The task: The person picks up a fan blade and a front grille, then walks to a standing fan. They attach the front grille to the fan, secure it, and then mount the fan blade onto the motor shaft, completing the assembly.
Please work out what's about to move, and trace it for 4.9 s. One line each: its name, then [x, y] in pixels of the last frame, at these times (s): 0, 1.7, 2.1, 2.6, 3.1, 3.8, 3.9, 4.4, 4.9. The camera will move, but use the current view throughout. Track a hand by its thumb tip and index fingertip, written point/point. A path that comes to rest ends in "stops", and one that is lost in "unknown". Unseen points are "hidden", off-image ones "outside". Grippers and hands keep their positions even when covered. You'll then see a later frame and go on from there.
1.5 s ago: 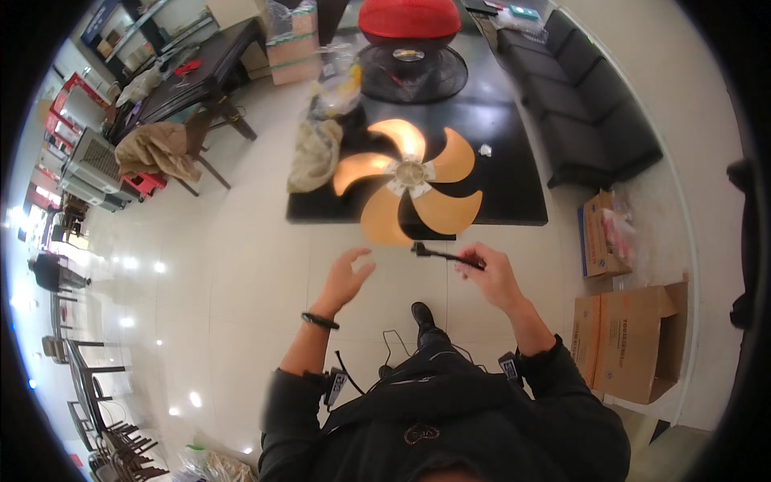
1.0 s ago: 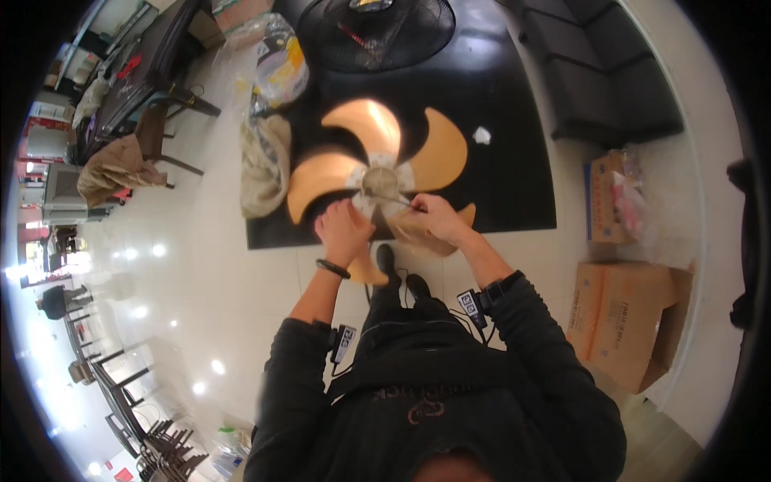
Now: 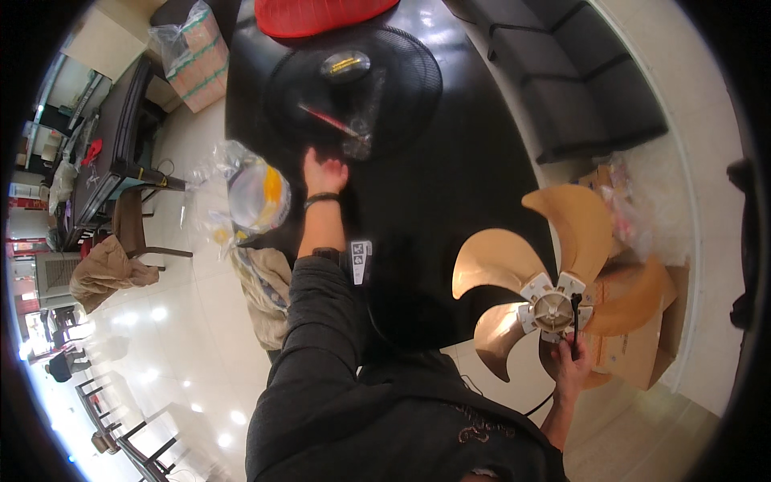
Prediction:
orange five-blade fan propeller: [553, 311] [527, 318] [526, 319] [526, 319] [535, 324] [531, 337] [532, 335] [529, 348] [499, 382]
black wire fan grille: [352, 92] [371, 66] [373, 69] [374, 80] [392, 183] [383, 264] [383, 273] [402, 285] [386, 399]
black plastic rim strip: [575, 331] [559, 332] [560, 333] [559, 334] [562, 326] [555, 325] [558, 322] [555, 326] [534, 351]
left hand: [310, 149]/[326, 158] [301, 112]/[313, 120] [326, 107]/[324, 114] [334, 112]/[327, 128] [369, 252]/[345, 260] [362, 336]/[368, 329] [361, 340]/[359, 323] [368, 345]/[353, 323] [337, 457]/[325, 428]
right hand: [563, 342]/[565, 341] [547, 342]/[548, 342] [548, 343]/[549, 343] [548, 343]/[548, 343] [551, 336]/[551, 333] [547, 336]/[547, 333] [549, 333]/[548, 330] [549, 338]/[548, 335] [531, 364]/[534, 359]

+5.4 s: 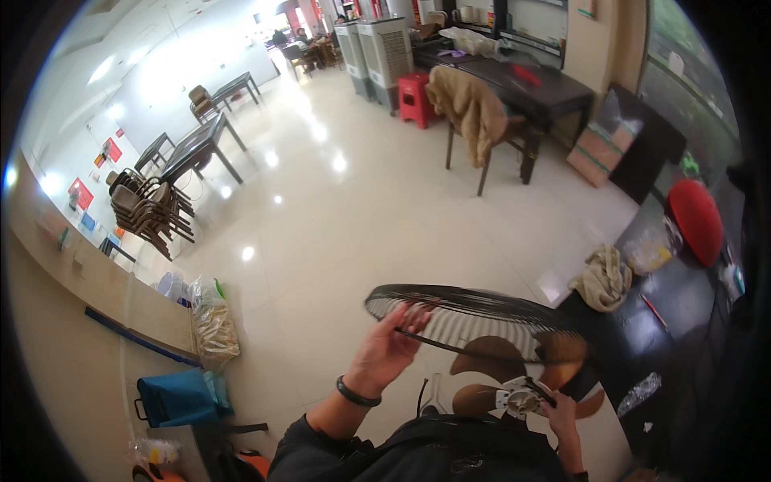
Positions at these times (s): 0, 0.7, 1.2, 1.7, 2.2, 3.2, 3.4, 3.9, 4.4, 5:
orange five-blade fan propeller: [520, 398] [363, 214] [305, 157] [291, 156] [317, 157] [366, 153] [369, 139] [335, 106] [327, 118] [341, 115]
black wire fan grille: [476, 319] [221, 253] [216, 231] [207, 224] [215, 194] [277, 190] [279, 169] [285, 125] [288, 115] [292, 109]
black plastic rim strip: [545, 395] [369, 199] [306, 146] [291, 147] [323, 144] [374, 136] [375, 124] [338, 94] [331, 106] [347, 102]
left hand: [399, 305]/[414, 300] [200, 259]/[199, 259] [184, 231]/[188, 230] [170, 219]/[174, 220] [202, 193]/[201, 193] [270, 195]/[270, 199] [264, 180]/[264, 184] [285, 129]/[288, 130] [293, 116]/[297, 117] [286, 116]/[288, 117]
right hand: [545, 404]/[549, 398] [371, 203]/[372, 200] [309, 147]/[312, 147] [293, 147]/[296, 148] [324, 146]/[325, 145] [373, 137]/[376, 138] [374, 126]/[378, 127] [338, 95]/[343, 95] [334, 108]/[338, 107] [347, 104]/[351, 105]

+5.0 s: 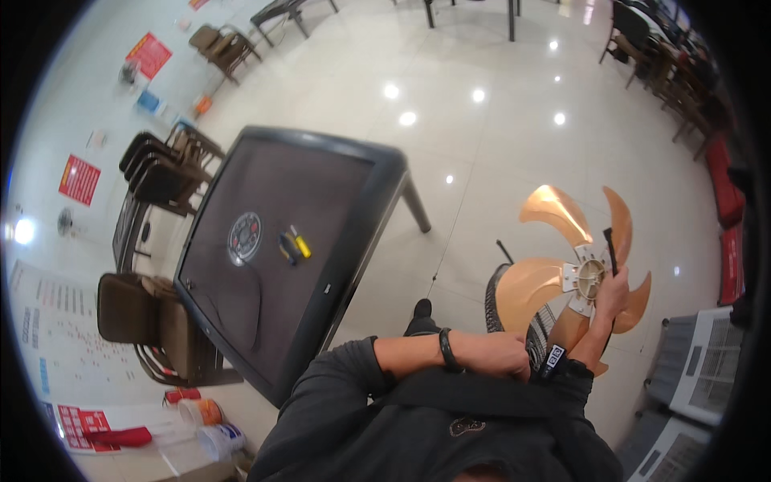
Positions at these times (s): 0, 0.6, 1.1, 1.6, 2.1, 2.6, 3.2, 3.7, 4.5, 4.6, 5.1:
orange five-blade fan propeller: [590, 280] [584, 292] [585, 282] [609, 215] [598, 141] [614, 91] [601, 30] [595, 8] outside stops
black wire fan grille: [530, 319] [524, 321] [525, 332] [577, 271] [575, 176] [589, 104] [581, 33] [579, 10] outside stops
black plastic rim strip: [612, 255] [614, 269] [612, 268] [626, 198] [611, 130] [627, 87] [610, 28] [602, 5] outside outside outside
blue and yellow pliers with screwdriver: [294, 245] [308, 267] hidden hidden hidden [492, 35] outside outside outside stops
left hand: [514, 387]/[516, 387] [314, 263]/[285, 253] [305, 274]/[289, 274] [319, 237]/[305, 242] [386, 123]/[384, 127] [493, 44]/[490, 42] [508, 1]/[506, 1] outside outside stops
right hand: [612, 271]/[616, 271] [615, 285]/[618, 290] [610, 281]/[618, 285] [627, 210]/[635, 212] [613, 138]/[621, 140] [630, 92]/[633, 94] [610, 30]/[614, 31] [602, 7]/[606, 9] outside stops

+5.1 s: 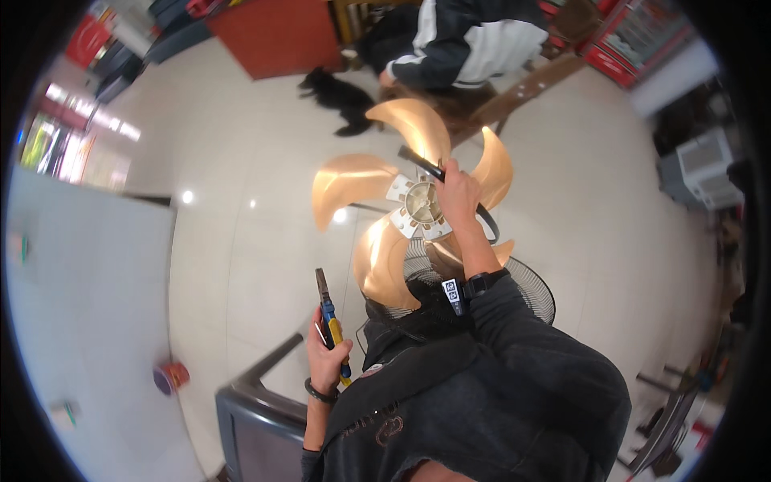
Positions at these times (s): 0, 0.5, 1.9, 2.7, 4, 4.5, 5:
orange five-blade fan propeller: [423, 202] [500, 262] [595, 274] [565, 222] [498, 114] [528, 48] [586, 45]
black wire fan grille: [443, 283] [490, 353] [561, 230] [524, 167] [469, 71] [523, 33] [577, 36]
black plastic rim strip: [426, 166] [519, 235] [610, 297] [585, 254] [503, 131] [529, 48] [588, 38]
blue and yellow pliers with screwdriver: [331, 323] [363, 301] [566, 103] [551, 51] [551, 37] [631, 49] [669, 67]
left hand: [350, 338]/[327, 307] [364, 322]/[369, 285] [560, 109]/[565, 107] [541, 55]/[556, 57] [543, 36]/[551, 37] [619, 40]/[630, 48] [658, 58]/[664, 65]
right hand: [439, 179]/[448, 171] [520, 249]/[532, 250] [600, 295]/[597, 301] [565, 248]/[557, 254] [490, 125]/[478, 127] [520, 46]/[509, 40] [576, 31]/[565, 25]

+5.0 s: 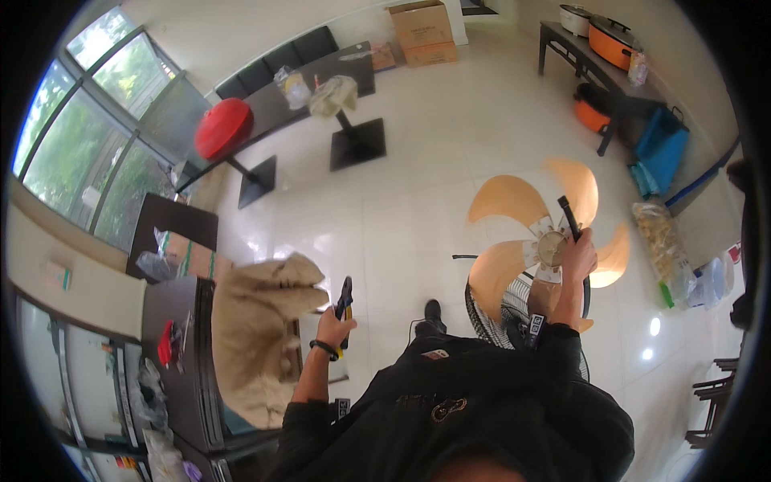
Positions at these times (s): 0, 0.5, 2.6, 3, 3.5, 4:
orange five-blade fan propeller: [552, 249] [496, 200] outside outside outside outside
black wire fan grille: [512, 316] [444, 245] outside outside hidden hidden
black plastic rim strip: [571, 222] [516, 182] outside outside outside hidden
blue and yellow pliers with screwdriver: [345, 308] [321, 150] outside hidden hidden hidden
beige cloth rag: [334, 95] [334, 95] outside hidden hidden hidden
left hand: [358, 321]/[346, 316] [322, 162]/[314, 155] outside/[590, 479] unknown
right hand: [573, 233]/[581, 235] [515, 190]/[524, 193] outside outside outside unknown

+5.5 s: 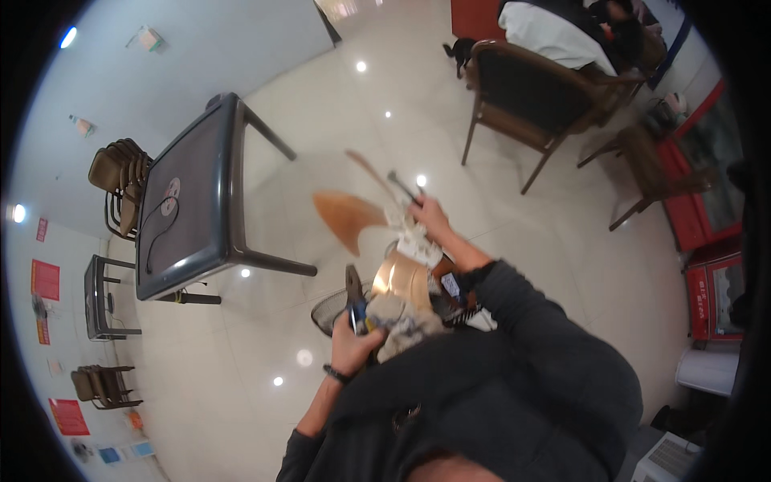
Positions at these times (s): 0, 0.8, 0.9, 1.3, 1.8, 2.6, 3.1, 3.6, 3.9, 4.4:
orange five-blade fan propeller: [410, 235] [514, 253] [522, 260] [562, 287] [558, 287] [444, 93] [425, 41] [403, 18] [397, 20] [368, 14]
black wire fan grille: [385, 307] [436, 326] [435, 325] [442, 294] [424, 347] [367, 167] [366, 87] [356, 54] [358, 50] [350, 29]
black plastic rim strip: [408, 193] [542, 217] [554, 230] [595, 265] [593, 257] [454, 69] [391, 65] [380, 37] [378, 35] [352, 22]
blue and yellow pliers with screwdriver: [358, 307] [412, 323] [415, 315] [431, 292] [400, 335] [352, 149] [349, 79] [348, 48] [344, 42] [337, 35]
beige cloth rag: [404, 325] [440, 348] [440, 343] [446, 316] [427, 362] [374, 155] [365, 78] [359, 47] [357, 41] [350, 33]
left hand: [384, 329]/[372, 318] [422, 351]/[411, 335] [423, 343]/[410, 327] [429, 318]/[427, 298] [404, 363]/[399, 345] [358, 158]/[353, 157] [354, 80]/[349, 84] [351, 48]/[348, 51] [348, 41]/[345, 45] [342, 33]/[339, 37]
right hand: [407, 206]/[411, 212] [534, 229]/[534, 230] [546, 236]/[546, 235] [582, 269]/[577, 270] [576, 265]/[569, 265] [448, 78]/[446, 83] [426, 34]/[424, 38] [405, 12]/[403, 15] [397, 16]/[396, 18] [367, 10]/[366, 13]

